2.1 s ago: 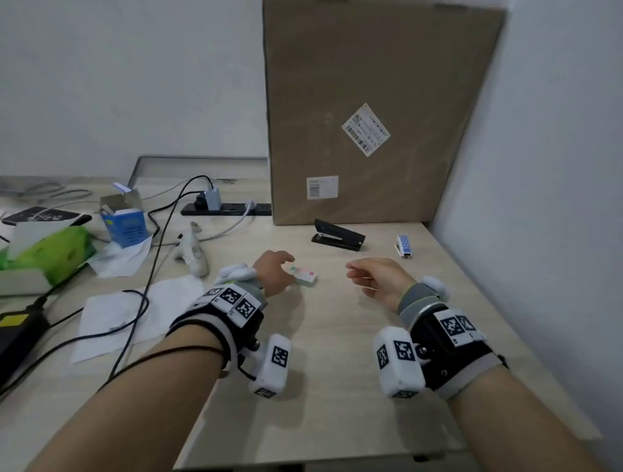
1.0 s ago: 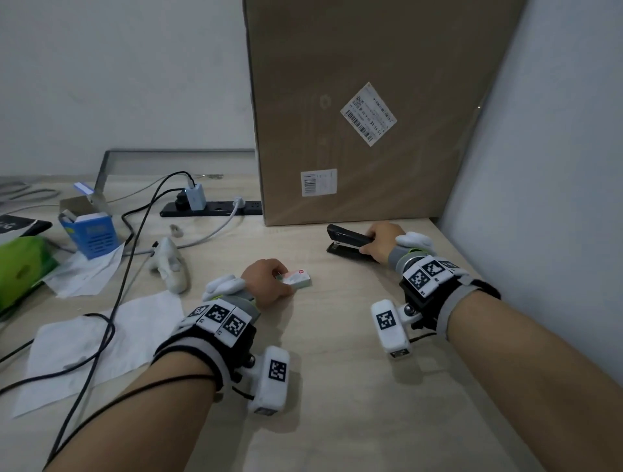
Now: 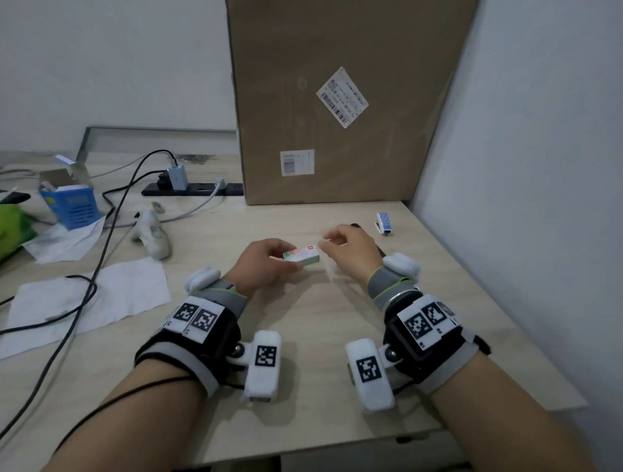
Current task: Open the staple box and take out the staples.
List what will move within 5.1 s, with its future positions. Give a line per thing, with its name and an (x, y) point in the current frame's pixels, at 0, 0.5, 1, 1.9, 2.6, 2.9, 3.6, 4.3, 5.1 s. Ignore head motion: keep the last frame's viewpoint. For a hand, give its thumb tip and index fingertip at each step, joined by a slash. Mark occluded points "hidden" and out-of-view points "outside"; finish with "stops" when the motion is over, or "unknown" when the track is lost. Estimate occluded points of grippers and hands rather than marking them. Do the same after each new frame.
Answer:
small white staple box: (303, 256) (300, 249) (301, 249) (297, 246) (293, 253) (294, 258) (297, 259) (289, 251) (290, 254)
left hand: (301, 267)/(298, 253) (295, 249)/(284, 247) (289, 252)/(293, 257) (278, 248)/(283, 253) (296, 251)/(296, 252) (300, 256)/(299, 256) (299, 253)/(300, 255) (286, 245)/(287, 252) (296, 251)/(293, 252)
right hand: (318, 241)/(320, 239) (313, 247)/(314, 245) (309, 259)/(309, 244) (321, 249)/(314, 235) (327, 249)/(312, 239) (314, 248)/(311, 250) (318, 246)/(317, 251) (311, 254)/(315, 259) (311, 257)/(310, 245)

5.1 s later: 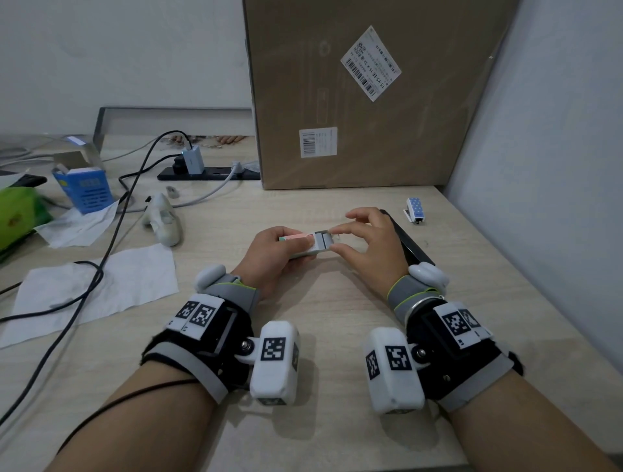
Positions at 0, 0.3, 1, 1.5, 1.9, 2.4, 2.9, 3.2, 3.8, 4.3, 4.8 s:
strip of metal staples: hidden (330, 240) (332, 241) (340, 233) (351, 259) stops
left hand: (315, 239)/(310, 240) (316, 240)/(310, 240) (314, 237)/(308, 239) (309, 235)/(302, 238) (299, 231)/(295, 237) (307, 231)/(306, 236) (309, 232)/(311, 234) (310, 235)/(311, 236) (305, 230)/(312, 233) (308, 236)/(313, 240) (310, 233)/(315, 238)
right hand: (330, 246)/(330, 233) (330, 247)/(331, 237) (331, 247)/(338, 239) (341, 230)/(348, 228) (354, 249)/(353, 248) (330, 244)/(330, 216) (335, 234)/(331, 223) (349, 244)/(335, 229) (330, 243)/(324, 225) (331, 240)/(330, 234) (331, 235)/(335, 218)

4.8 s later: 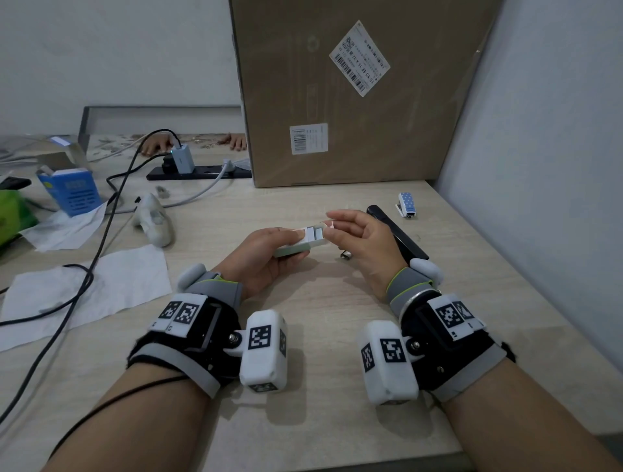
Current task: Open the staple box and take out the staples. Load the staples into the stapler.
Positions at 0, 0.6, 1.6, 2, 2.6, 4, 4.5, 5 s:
small white staple box: (303, 240) (300, 244) (305, 261) (304, 240) (302, 240) (320, 236) (273, 242) (267, 240)
left hand: (303, 230)/(308, 234) (305, 234)/(306, 236) (313, 221)/(329, 254) (306, 227)/(309, 233) (313, 243)/(312, 232) (318, 235)/(326, 246) (268, 235)/(260, 231) (261, 215)/(263, 216)
right hand: (324, 231)/(327, 214) (321, 242)/(317, 225) (304, 271)/(300, 246) (318, 241)/(317, 226) (318, 248)/(320, 234) (309, 250)/(327, 222) (360, 219)/(354, 218) (339, 251)/(345, 237)

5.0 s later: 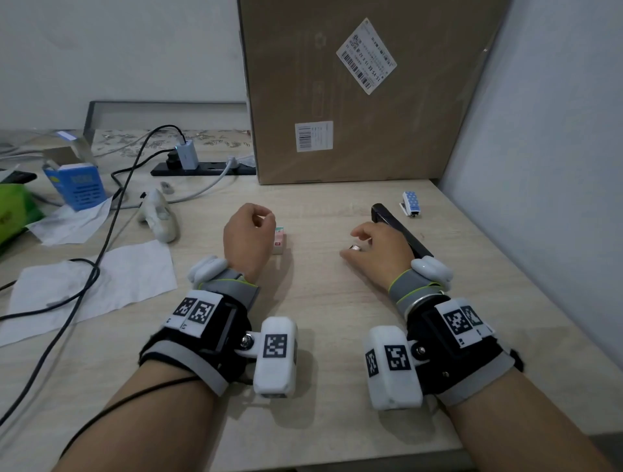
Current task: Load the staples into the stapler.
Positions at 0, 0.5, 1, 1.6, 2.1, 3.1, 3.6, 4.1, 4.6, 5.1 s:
black stapler: (401, 230) (401, 230) (401, 230) (401, 230) (412, 249) (430, 282) (469, 312) (469, 303) (513, 303) (533, 307)
strip of metal staples: (354, 248) (335, 240) (326, 237) (332, 235) (327, 258) (337, 262) stops
left hand: (267, 212)/(268, 213) (316, 227)/(319, 232) (324, 232)/(336, 235) (318, 230)/(320, 240) (328, 246)/(334, 252) (337, 253)/(337, 247) (384, 281)/(375, 277) (390, 276)/(374, 276) (390, 276)/(381, 270) (390, 278)/(382, 273)
right hand: (343, 248)/(350, 235) (336, 242)/(334, 223) (325, 243)/(323, 227) (329, 239)/(332, 220) (366, 214)/(362, 205) (415, 262)/(390, 248) (380, 269)/(380, 249) (384, 263)/(380, 246) (428, 219)/(432, 208) (520, 227)/(516, 219)

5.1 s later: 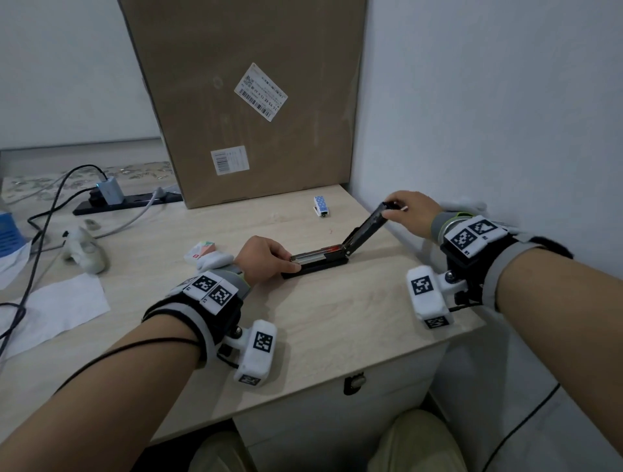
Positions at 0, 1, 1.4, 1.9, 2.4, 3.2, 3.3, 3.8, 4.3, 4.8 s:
black stapler: (336, 252) (313, 257) (313, 257) (313, 257) (313, 257) (302, 259) (301, 259) (299, 260) (299, 259) (328, 251)
strip of metal staples: (257, 262) (257, 262) (257, 262) hidden hidden (299, 255) (299, 255) (298, 256) (299, 256) hidden
left hand: (300, 266)/(292, 263) (278, 251)/(273, 243) (256, 261)/(250, 252) (264, 252)/(260, 251) (297, 234)/(287, 233) (295, 264)/(293, 259) stops
right hand: (383, 210)/(384, 205) (352, 221)/(351, 220) (305, 231)/(305, 241) (300, 231)/(298, 239) (283, 226)/(293, 238) (305, 249)/(303, 250) (304, 250)/(302, 252) (300, 252)/(299, 252) (299, 254)/(301, 249) (370, 227)/(383, 229)

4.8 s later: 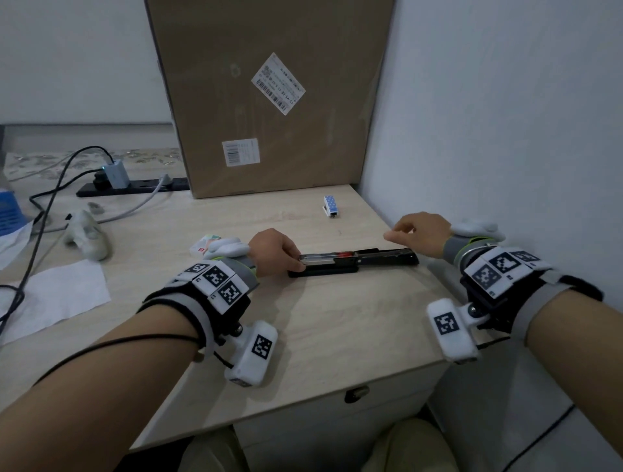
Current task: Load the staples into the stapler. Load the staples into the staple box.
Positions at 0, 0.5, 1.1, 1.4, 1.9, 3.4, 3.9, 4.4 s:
black stapler: (347, 261) (353, 260) (332, 257) (322, 261) (318, 262) (284, 230) (277, 220) (278, 222)
left hand: (304, 265)/(301, 261) (302, 276)/(300, 263) (299, 278)/(291, 248) (293, 277)/(287, 247) (294, 276)/(289, 246) (241, 238)/(241, 236) (239, 237)/(244, 238) (257, 243)/(263, 245)
right hand: (383, 233)/(395, 236) (403, 265)/(402, 250) (320, 241)/(318, 232) (317, 253)/(315, 244) (314, 258)/(314, 251) (298, 239)/(305, 232) (265, 218)/(294, 225) (319, 207)/(329, 199)

